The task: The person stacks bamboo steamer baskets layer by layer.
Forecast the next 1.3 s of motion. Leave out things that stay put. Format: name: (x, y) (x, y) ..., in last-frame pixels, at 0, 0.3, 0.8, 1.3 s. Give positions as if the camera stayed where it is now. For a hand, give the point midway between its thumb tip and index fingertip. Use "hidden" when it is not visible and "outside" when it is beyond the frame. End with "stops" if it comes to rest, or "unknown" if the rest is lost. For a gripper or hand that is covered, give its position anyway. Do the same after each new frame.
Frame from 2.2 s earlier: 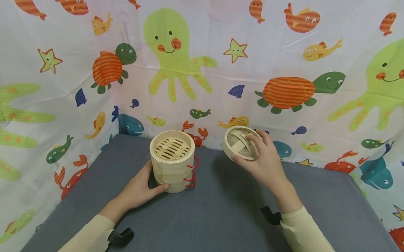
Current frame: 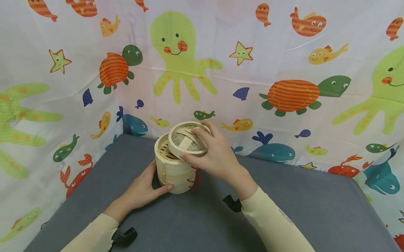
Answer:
round bamboo steamer lid: (189, 140) (181, 141) (176, 141) (174, 141)
right hand: (188, 144) (182, 144) (176, 145) (175, 145)

